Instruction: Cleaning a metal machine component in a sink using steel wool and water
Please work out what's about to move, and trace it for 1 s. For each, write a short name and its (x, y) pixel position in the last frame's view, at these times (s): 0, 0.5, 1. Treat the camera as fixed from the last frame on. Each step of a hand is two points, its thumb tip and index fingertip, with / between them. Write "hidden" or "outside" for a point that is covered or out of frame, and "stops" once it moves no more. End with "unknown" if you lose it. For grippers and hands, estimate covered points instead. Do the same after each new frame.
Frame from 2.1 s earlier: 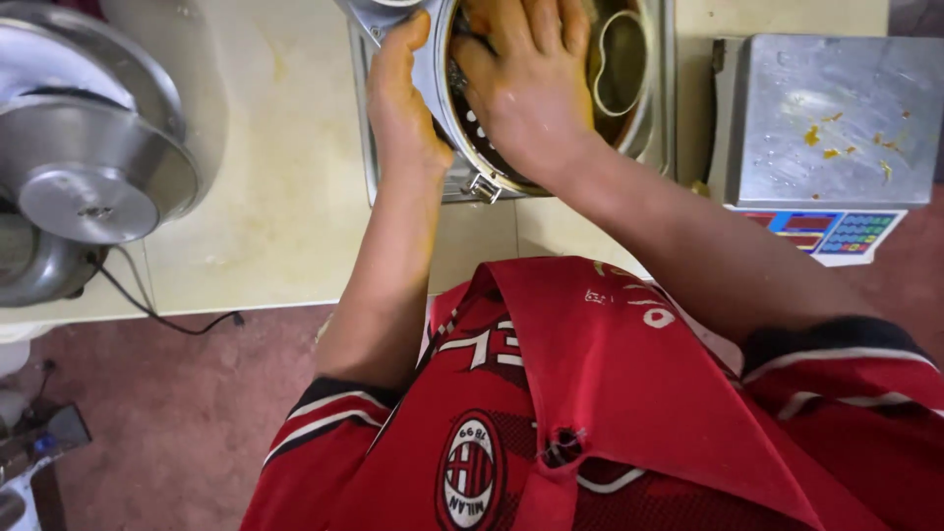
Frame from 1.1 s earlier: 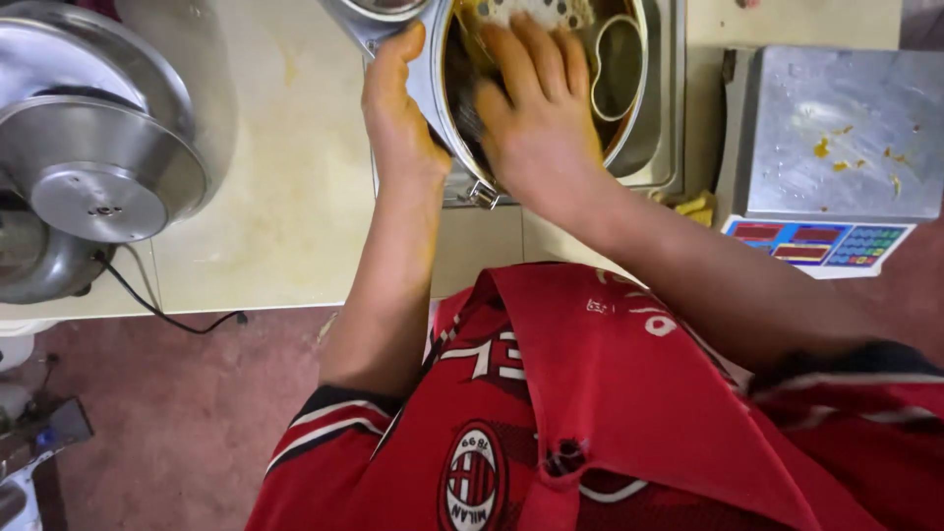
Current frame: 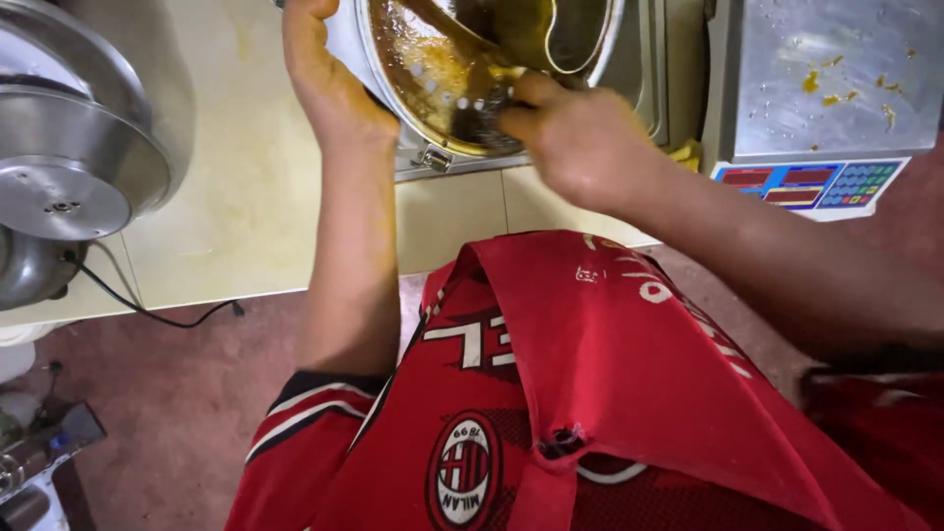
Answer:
right hand: (536, 144)/(509, 130) (516, 128)/(475, 107) (536, 132)/(513, 112)

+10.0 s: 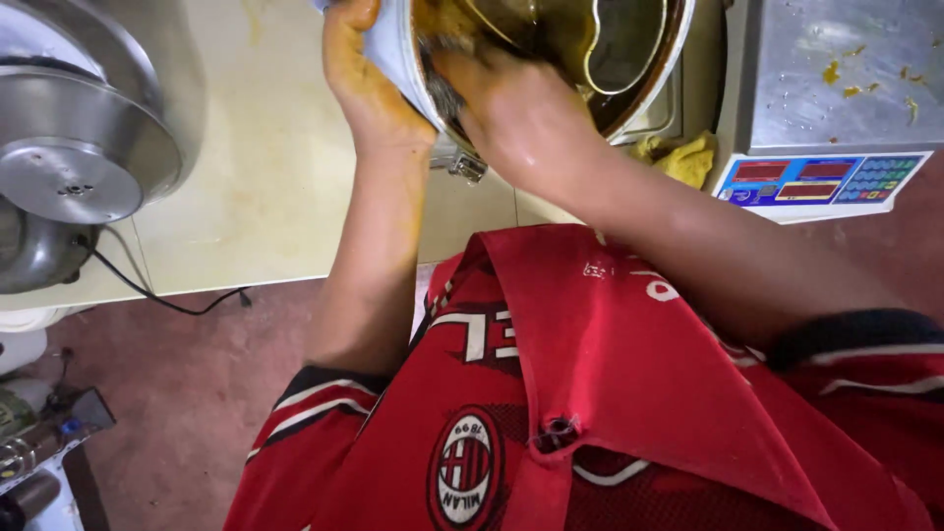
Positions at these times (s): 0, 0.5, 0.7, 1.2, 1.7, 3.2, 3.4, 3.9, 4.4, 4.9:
metal machine housing with perforated round chamber: (509, 32) (490, 37) (512, 30) (496, 41) (475, 32) (453, 33) (436, 44) (458, 46) (476, 46) (490, 50)
steel wool scrubber: (445, 81) (451, 101) (442, 63) (434, 68) (437, 62) hidden hidden (509, 59) (527, 33) (530, 76)
left hand: outside (358, 2)/outside (366, 9)/outside (369, 8)/outside (346, 5)/(338, 11) outside outside outside (464, 12)/outside (492, 31)/(459, 26)
right hand: (479, 104)/(438, 57) (490, 125)/(455, 86) (468, 94)/(436, 59) (460, 90)/(426, 27) (489, 92)/(477, 64) unknown

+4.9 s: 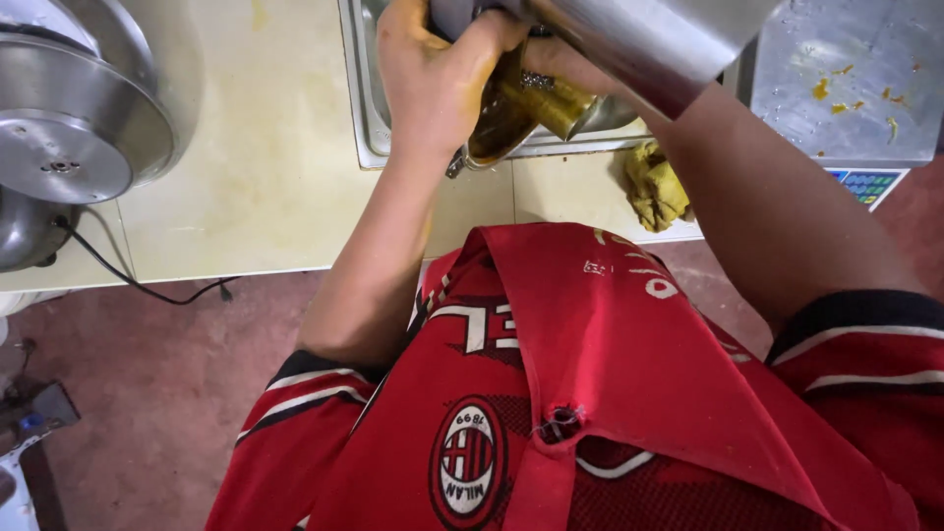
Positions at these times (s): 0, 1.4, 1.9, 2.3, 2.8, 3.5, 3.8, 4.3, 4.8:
metal machine housing with perforated round chamber: (504, 44) (489, 55) (481, 6) (432, 19) (465, 28) outside outside outside (483, 2)
steel wool scrubber: (537, 77) (538, 84) outside outside outside outside outside (559, 34) (549, 43)
left hand: (508, 25)/(474, 19) outside outside outside (332, 10)/outside (504, 42)/(498, 11) (520, 55)/(502, 40) (456, 38)/(467, 41) (514, 48)/(496, 57)
right hand: (537, 50)/(539, 12) (543, 109)/(532, 51) outside outside outside (571, 16)/outside outside (586, 58)/outside (553, 54)/outside

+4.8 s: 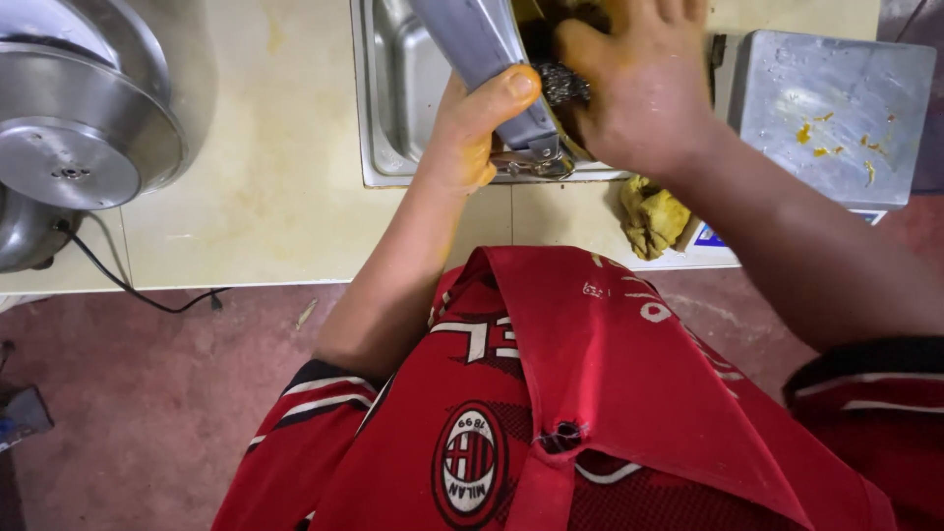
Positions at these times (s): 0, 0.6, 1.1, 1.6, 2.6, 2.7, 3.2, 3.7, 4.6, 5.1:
metal machine housing with perforated round chamber: (504, 44) (501, 43) (489, 37) (491, 29) (475, 24) (490, 23) (492, 18) (499, 29) (539, 49) (525, 60)
steel wool scrubber: (561, 83) (549, 86) (544, 58) (627, 21) (582, 49) outside outside outside (585, 32) (574, 19)
left hand: (531, 85)/(512, 93) (535, 93)/(520, 86) (526, 101)/(514, 70) (486, 73)/(477, 93) (511, 74)/(503, 63) (527, 76)/(490, 106) (534, 65)/(512, 90) (553, 131)/(549, 94) (550, 183)/(571, 102) (498, 175)/(543, 141)
right hand: (564, 92)/(573, 46) (534, 90)/(541, 55) (557, 63)/(559, 13) (632, 49)/outside (609, 55)/outside (677, 13)/outside (636, 20)/outside (656, 25)/outside outside unknown

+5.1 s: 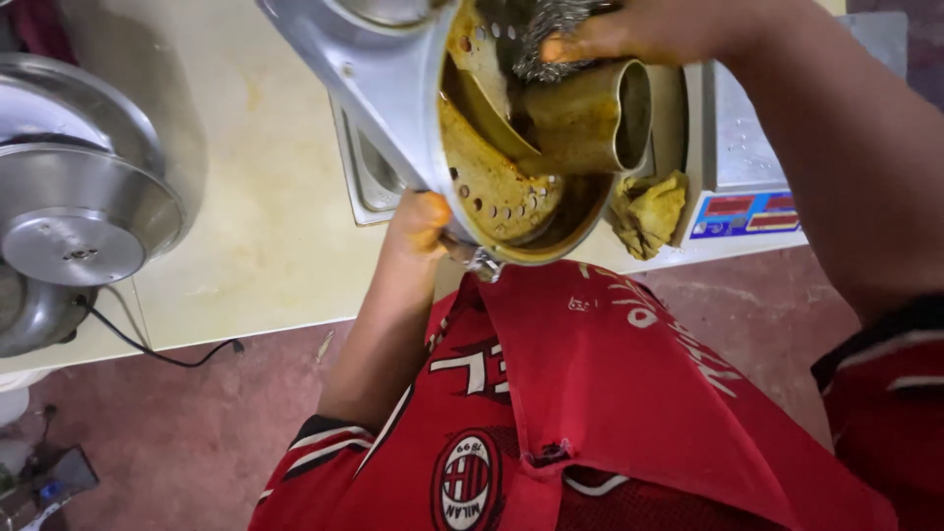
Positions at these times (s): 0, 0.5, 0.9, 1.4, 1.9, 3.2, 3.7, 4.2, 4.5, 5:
metal machine housing with perforated round chamber: (472, 96) (461, 77) (438, 68) (402, 47) (414, 57) (407, 57) (391, 47) (363, 48) (366, 43) (401, 47)
steel wool scrubber: (522, 45) (505, 35) (567, 94) (481, 96) (526, 108) (499, 91) (491, 100) (518, 74) (505, 81) (517, 82)
left hand: (464, 205)/(502, 166) (378, 130)/(427, 78) (358, 131)/(408, 63) (451, 140)/(467, 73) (443, 139)/(455, 72) (487, 172)/(479, 116) (465, 163)/(461, 120) (450, 168)/(443, 118) (461, 162)/(458, 118) (491, 160)/(464, 110)

